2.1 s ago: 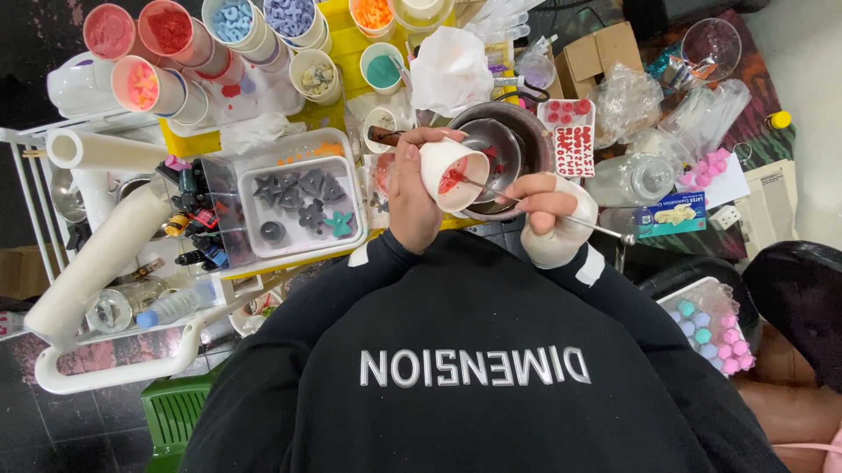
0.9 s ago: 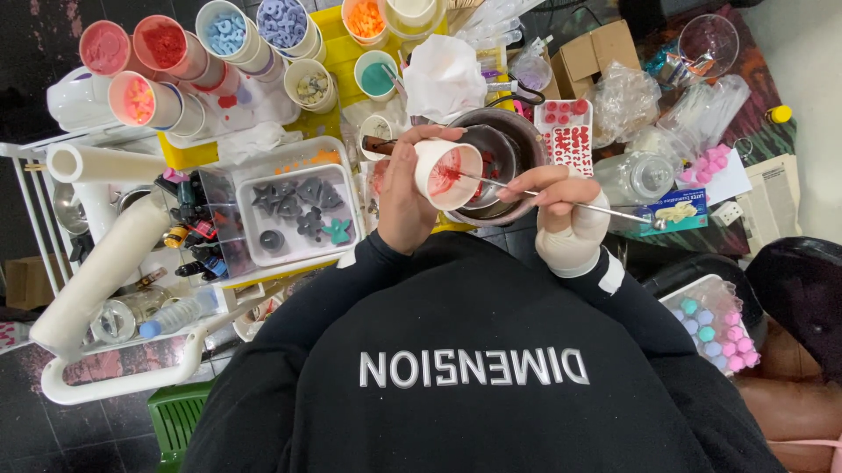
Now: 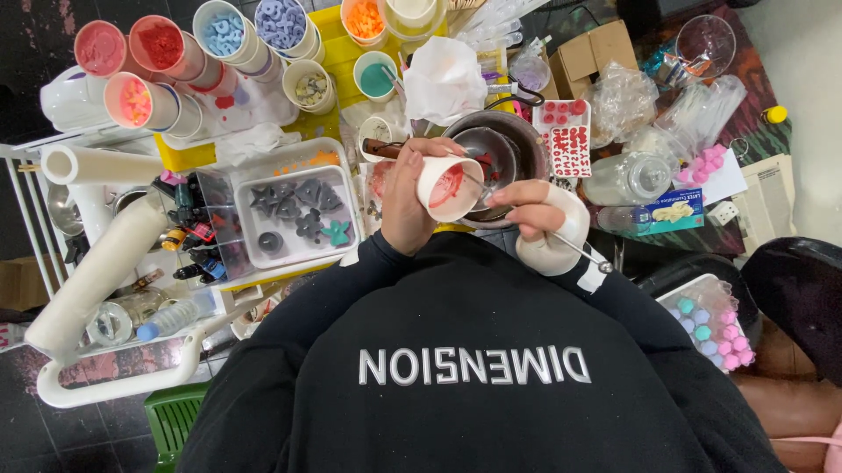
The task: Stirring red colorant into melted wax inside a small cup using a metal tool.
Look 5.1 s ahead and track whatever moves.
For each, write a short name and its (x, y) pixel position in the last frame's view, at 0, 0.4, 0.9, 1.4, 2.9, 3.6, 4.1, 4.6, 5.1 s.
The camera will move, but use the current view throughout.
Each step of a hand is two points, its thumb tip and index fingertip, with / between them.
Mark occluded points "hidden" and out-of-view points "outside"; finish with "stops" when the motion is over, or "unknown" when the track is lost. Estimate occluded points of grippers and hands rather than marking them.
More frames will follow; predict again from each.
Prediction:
white paper cup with red wax: (450, 188) (451, 188) (454, 184) (450, 184) (421, 173) (420, 177) (430, 169) stops
long metal stirring spoon with ball end: (533, 225) (553, 210) (550, 207) (551, 190) (582, 150) (563, 175) (568, 176) (570, 179) (579, 178)
left hand: (418, 154)/(441, 156) (418, 155)/(443, 156) (422, 152)/(444, 155) (416, 150)/(443, 153) (380, 148)/(410, 135) (396, 146)/(425, 145) (402, 135)/(417, 113) (403, 131)/(419, 113) (408, 136)/(421, 114)
right hand: (517, 226)/(516, 214) (546, 216)/(532, 204) (540, 215)/(529, 203) (554, 201)/(538, 191) (601, 145)/(587, 141) (559, 175)/(556, 174) (557, 177)/(555, 177) (563, 178)/(559, 182) (571, 176)/(569, 181)

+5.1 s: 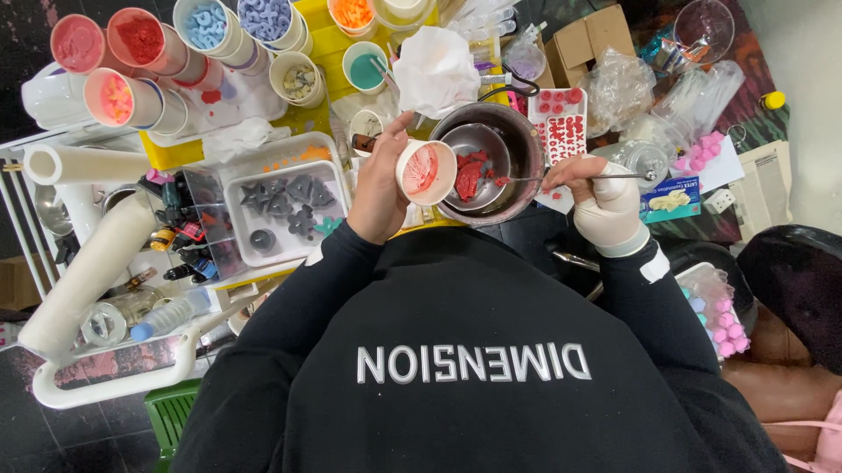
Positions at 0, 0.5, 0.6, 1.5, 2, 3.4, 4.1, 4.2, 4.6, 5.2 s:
white paper cup with red wax: (426, 172) (427, 175) (427, 174) (425, 173) (426, 172) (425, 173) (424, 182) (421, 197) (425, 214) (437, 202)
long metal stirring spoon with ball end: (574, 177) (610, 152) (581, 150) (585, 159) (613, 157) (594, 149) (596, 142) (598, 142) (547, 230) (524, 228)
left hand: (399, 138)/(412, 114) (399, 139)/(415, 116) (399, 139)/(415, 117) (397, 138)/(412, 115) (397, 138)/(412, 113) (399, 138)/(415, 114) (396, 150)/(416, 123) (396, 164)/(415, 141) (397, 181)/(430, 175) (396, 168)/(432, 165)
right hand: (566, 175)/(564, 181) (618, 148)/(614, 145) (591, 141)/(581, 136) (576, 152)/(575, 149) (613, 153)/(614, 148) (605, 142)/(597, 138) (615, 133)/(604, 128) (621, 135)/(610, 128) (549, 246)/(526, 235) (508, 238)/(499, 223)

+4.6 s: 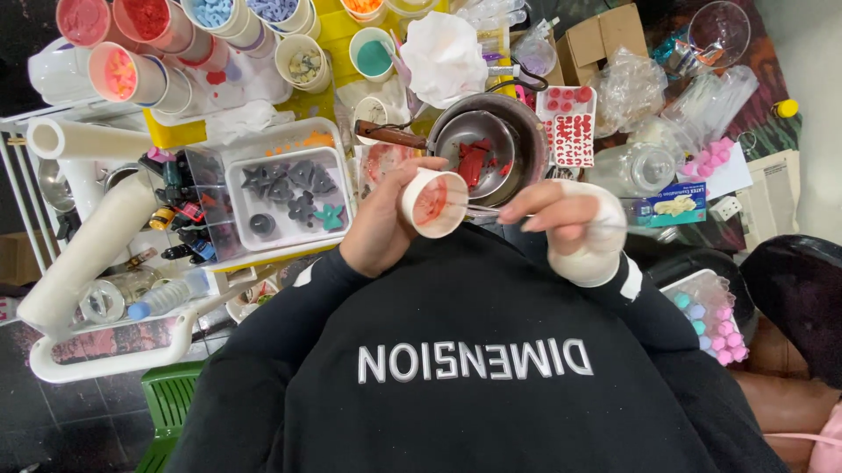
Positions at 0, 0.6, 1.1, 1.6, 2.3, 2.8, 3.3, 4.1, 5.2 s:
white paper cup with red wax: (434, 202) (448, 190) (445, 179) stops
long metal stirring spoon with ball end: (559, 221) (536, 218) (564, 209) (551, 216) (536, 205) (544, 209) (548, 208) (540, 215) (537, 202)
left hand: (408, 168)/(441, 164) (408, 153)/(444, 152) (402, 139)/(442, 139) (399, 132)/(447, 145) (395, 136)/(442, 146) (402, 136)/(445, 147) (402, 137)/(443, 145) (399, 144)/(440, 149) (412, 160)/(433, 149)
right hand: (561, 236)/(538, 225) (519, 227)/(511, 212) (570, 231)/(546, 208) (545, 225)/(536, 209) (536, 217)/(523, 208) (538, 219)/(520, 212) (549, 221)/(528, 207) (533, 231)/(522, 210) (546, 216)/(531, 201)

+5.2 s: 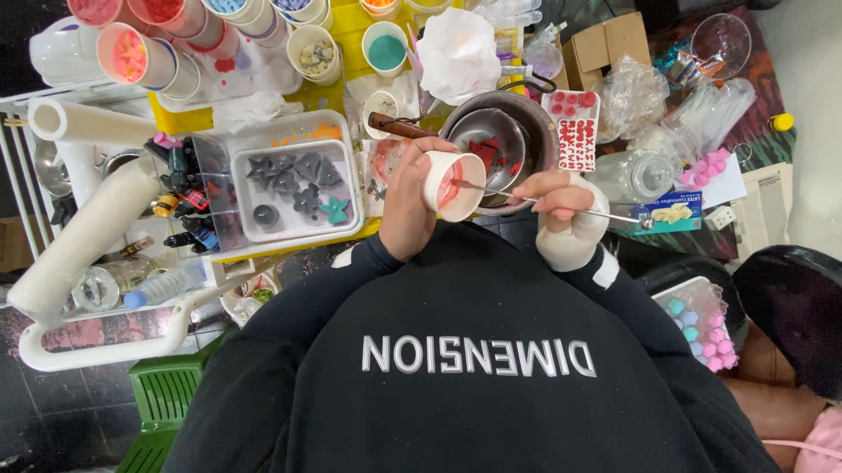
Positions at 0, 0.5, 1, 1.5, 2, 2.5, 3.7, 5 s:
long metal stirring spoon with ball end: (550, 204) (560, 192) (557, 198) (550, 199) (538, 197) (547, 218) (534, 234) (548, 216)
right hand: (559, 217)/(543, 203) (568, 207)/(550, 196) (577, 210)/(550, 201) (562, 214)/(542, 200) (544, 212)/(528, 202) (547, 234)/(536, 221) (530, 255)/(524, 236) (551, 239)/(539, 219)

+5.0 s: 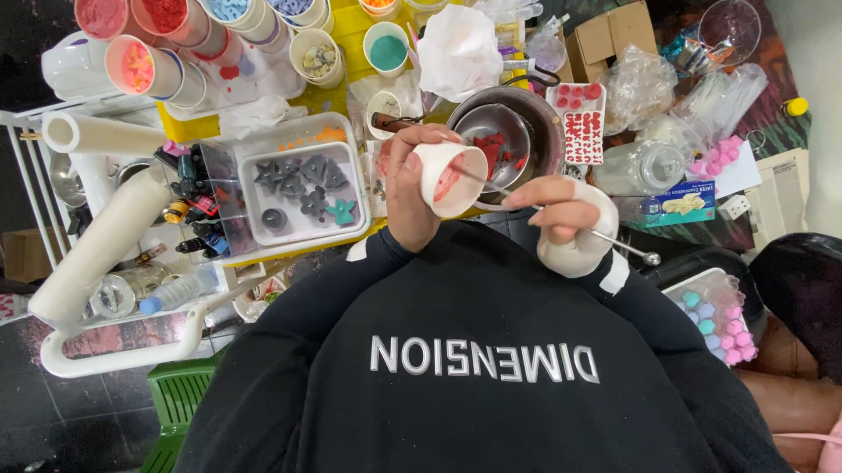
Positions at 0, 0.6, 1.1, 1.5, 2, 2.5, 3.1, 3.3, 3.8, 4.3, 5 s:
white paper cup with red wax: (451, 179) (450, 183) (451, 185) (455, 190) (455, 187) (457, 188) (457, 196) (457, 195) (460, 192) (468, 200) (472, 206)
long metal stirring spoon with ball end: (550, 212) (526, 230) (546, 215) (554, 207) (522, 223) (552, 206) (539, 215) (506, 237) (512, 241) (523, 214) (552, 202)
left hand: (413, 156)/(439, 142) (416, 144)/(448, 147) (423, 145)/(452, 151) (428, 147)/(457, 153) (423, 142)/(456, 152) (430, 145)/(461, 153) (426, 142)/(469, 163) (426, 140)/(471, 166) (426, 137)/(482, 167) (435, 146)/(487, 183) (439, 147)/(488, 179)
right hand: (554, 235)/(541, 215) (520, 240)/(510, 232) (532, 227)/(520, 214) (544, 209)/(529, 203) (510, 228)/(509, 225) (539, 207)/(529, 206) (514, 205)/(512, 211) (486, 233)/(491, 239) (494, 245)/(493, 247) (494, 215)/(501, 208) (526, 200)/(520, 194)

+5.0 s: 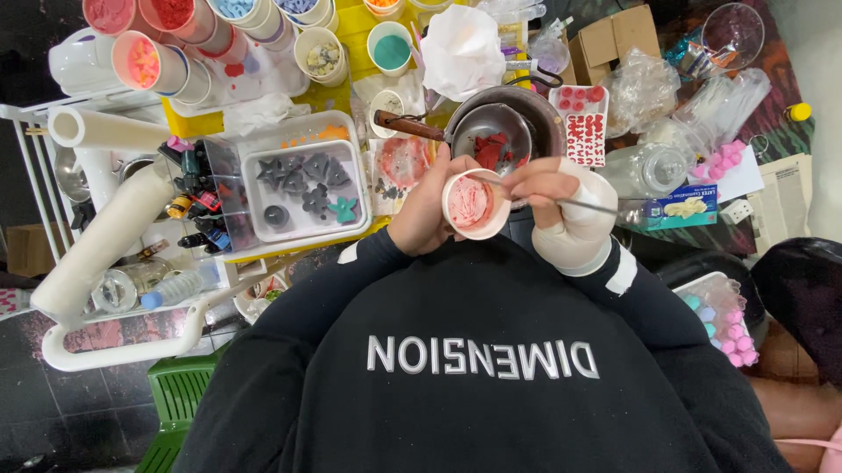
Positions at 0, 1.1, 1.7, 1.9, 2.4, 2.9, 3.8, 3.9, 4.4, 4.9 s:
white paper cup with red wax: (475, 204) (455, 196) (460, 191) (462, 191) (464, 190) (428, 208) (297, 127) (305, 108) (336, 89) (323, 88)
long metal stirring spoon with ball end: (555, 197) (522, 232) (554, 210) (541, 211) (547, 214) (602, 168) (529, 172) (522, 183) (533, 187) (548, 155)
left hand: (442, 144)/(491, 177) (414, 135)/(467, 163) (425, 131)/(471, 158) (430, 132)/(473, 159) (434, 136)/(473, 155) (399, 181)/(437, 175) (322, 140)/(274, 109) (330, 121)/(286, 92) (358, 111)/(310, 76) (379, 133)/(339, 88)
right hand: (529, 195)/(524, 190) (499, 235)/(499, 229) (538, 213)/(531, 210) (524, 212)/(517, 211) (534, 215)/(528, 217) (593, 166)/(593, 152) (522, 169)/(515, 172) (514, 175)/(511, 181) (526, 183)/(519, 189) (536, 150)/(535, 147)

